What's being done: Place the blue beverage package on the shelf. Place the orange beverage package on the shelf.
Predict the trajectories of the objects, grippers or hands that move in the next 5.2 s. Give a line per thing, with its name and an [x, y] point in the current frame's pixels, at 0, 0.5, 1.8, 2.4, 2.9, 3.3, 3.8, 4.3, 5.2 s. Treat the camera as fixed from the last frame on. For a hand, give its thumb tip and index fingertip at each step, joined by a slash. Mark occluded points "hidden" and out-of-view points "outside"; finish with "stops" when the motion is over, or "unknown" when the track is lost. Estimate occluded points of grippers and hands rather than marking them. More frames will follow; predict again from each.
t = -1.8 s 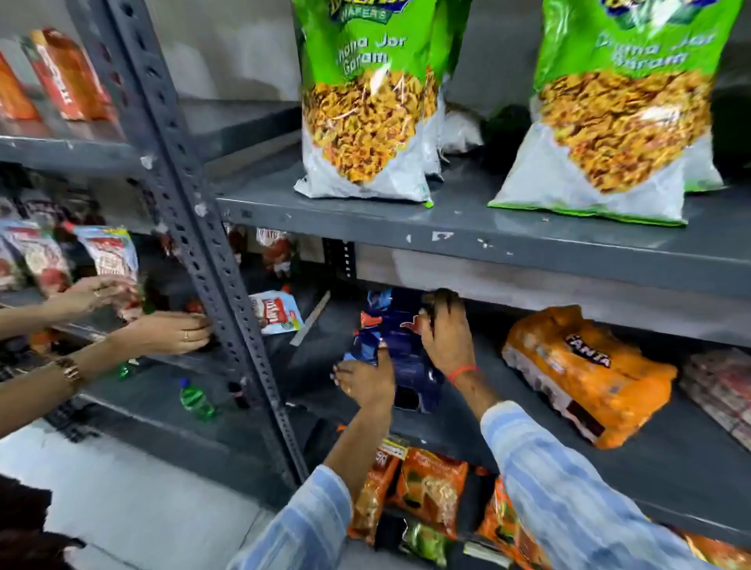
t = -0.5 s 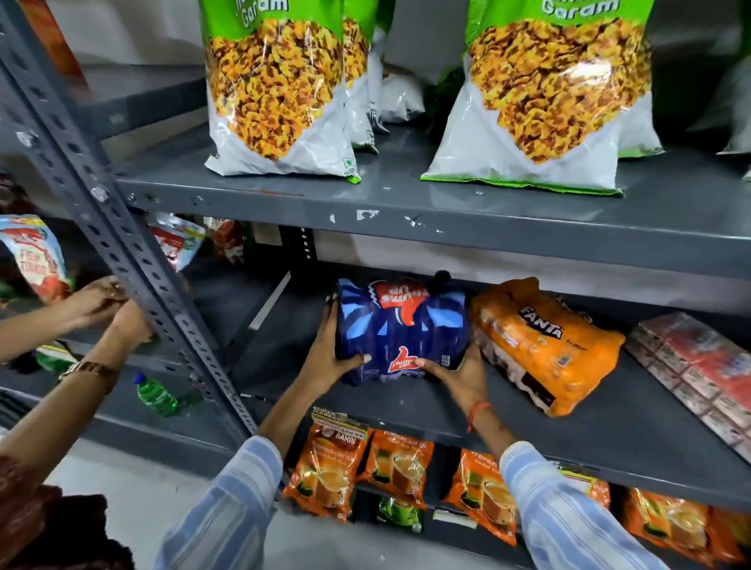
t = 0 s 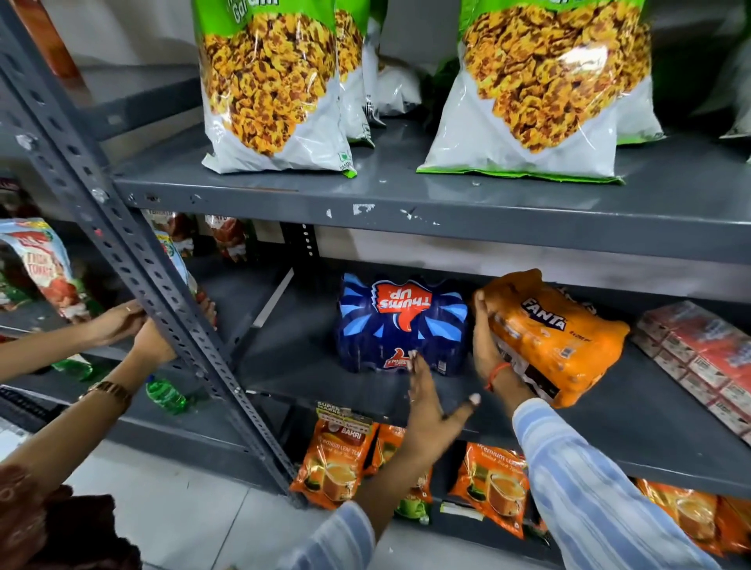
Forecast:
blue Thums Up multipack: [402, 327] [399, 321] [387, 344] [387, 351] [383, 351] [375, 349] stops
orange Fanta multipack: [552, 336] [552, 336] [552, 336] [552, 336] [552, 336] [552, 336] [544, 335] [566, 344] [587, 363]
left hand: [480, 397]/[418, 354] [378, 352]/[378, 340] [338, 358]/[332, 344] [333, 358]/[326, 345] [336, 358]/[318, 340] [473, 346]/[408, 309] [522, 299]/[498, 292] [526, 372]/[501, 345] [684, 457]/[565, 380]

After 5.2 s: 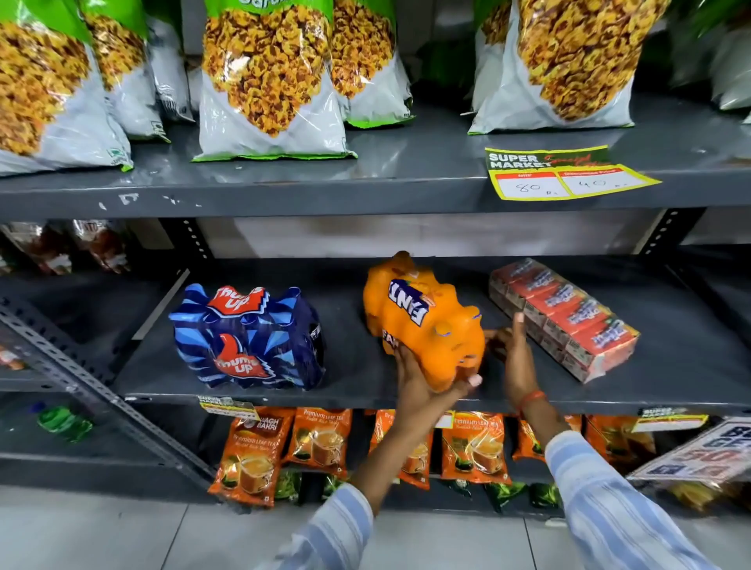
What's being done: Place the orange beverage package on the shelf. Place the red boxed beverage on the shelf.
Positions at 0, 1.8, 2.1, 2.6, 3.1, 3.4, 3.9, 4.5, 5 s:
orange Fanta multipack: [422, 320] [405, 340] stops
red juice carton multipack: [563, 320] [563, 320] [554, 316] [523, 321] [533, 320] [544, 333] [552, 339] [564, 330] [562, 344]
left hand: [481, 382]/[408, 338] [432, 335]/[374, 297] [547, 316]/[506, 266] [516, 306]/[486, 287] [531, 341]/[483, 321] [545, 371]/[482, 342] [634, 385]/[547, 354] [641, 390]/[555, 358] [561, 384]/[528, 350]
right hand: [515, 309]/[470, 336] [497, 324]/[519, 311] [576, 330]/[634, 353] [585, 338]/[599, 323] [616, 352]/[626, 310] [626, 366]/[643, 335] [667, 327]/[628, 337] [638, 386]/[609, 392] [648, 339]/[625, 349]

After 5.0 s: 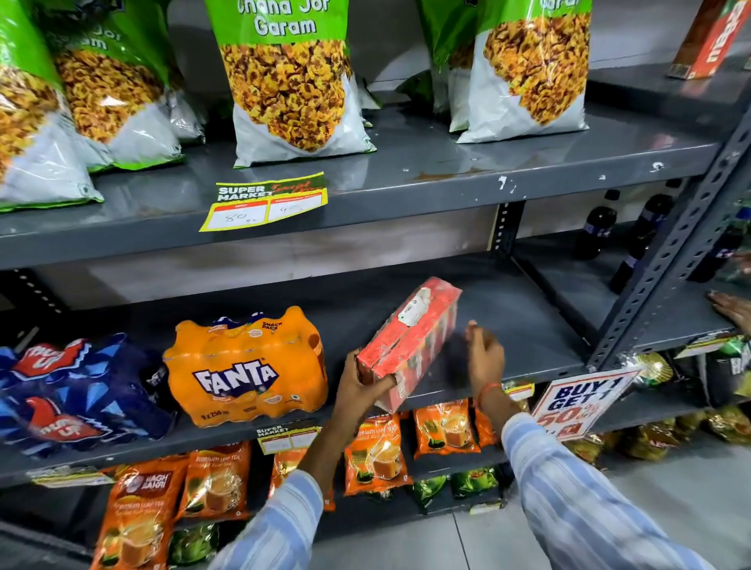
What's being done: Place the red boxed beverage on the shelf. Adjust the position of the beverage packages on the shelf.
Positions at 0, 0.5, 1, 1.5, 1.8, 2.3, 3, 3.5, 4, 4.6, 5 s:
orange Fanta multipack: [245, 369] [245, 369] [245, 369] [245, 369] [245, 369] [245, 369] [245, 369] [245, 369] [246, 366] [266, 361] [268, 361]
red juice carton multipack: [410, 342] [412, 342] [410, 351] [410, 355] [405, 355] [431, 352] [441, 349] [460, 345] stops
left hand: [396, 381]/[371, 355] [356, 371]/[348, 362] [346, 378]/[338, 370] [342, 383]/[336, 376] [341, 385]/[337, 380] [374, 381]/[362, 366] [385, 378]/[374, 364] [295, 368]/[256, 340] [206, 390]/[177, 366] [221, 386]/[196, 365] [222, 386]/[193, 364]
right hand: [470, 326]/[459, 338] [455, 324]/[462, 321] [456, 333]/[466, 329] [452, 336]/[465, 333] [451, 339]/[464, 335] [481, 337]/[492, 334] [493, 338]/[503, 333] [347, 333]/[365, 313] [287, 357]/[307, 348] [309, 352]/[323, 343] [308, 351]/[331, 341]

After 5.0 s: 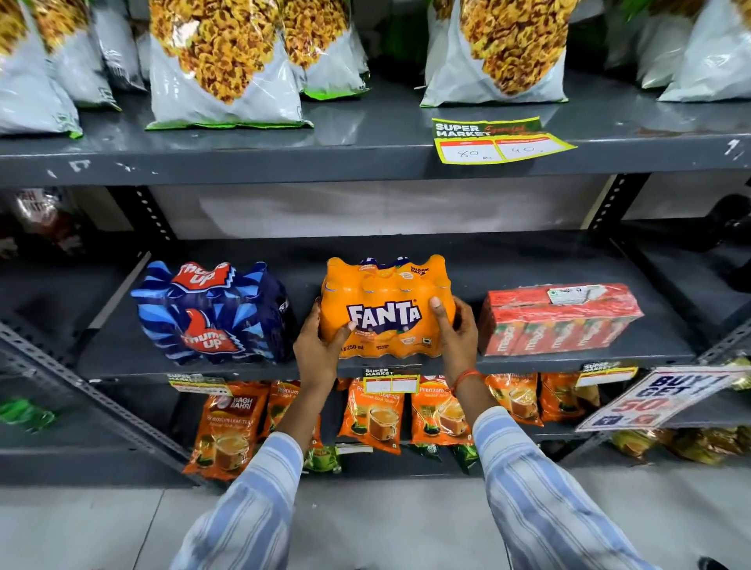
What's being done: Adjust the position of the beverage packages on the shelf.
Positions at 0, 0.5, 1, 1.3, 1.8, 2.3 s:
left hand: [351, 324]/[321, 301] [249, 311]/[168, 292] [197, 334]/[143, 311] [193, 334]/[139, 312] [194, 335]/[132, 316] [200, 337]/[134, 318]
right hand: [435, 303]/[449, 297] [287, 295]/[299, 266] [246, 322]/[272, 295] [245, 321]/[269, 295] [247, 323]/[272, 299] [248, 325]/[277, 300]

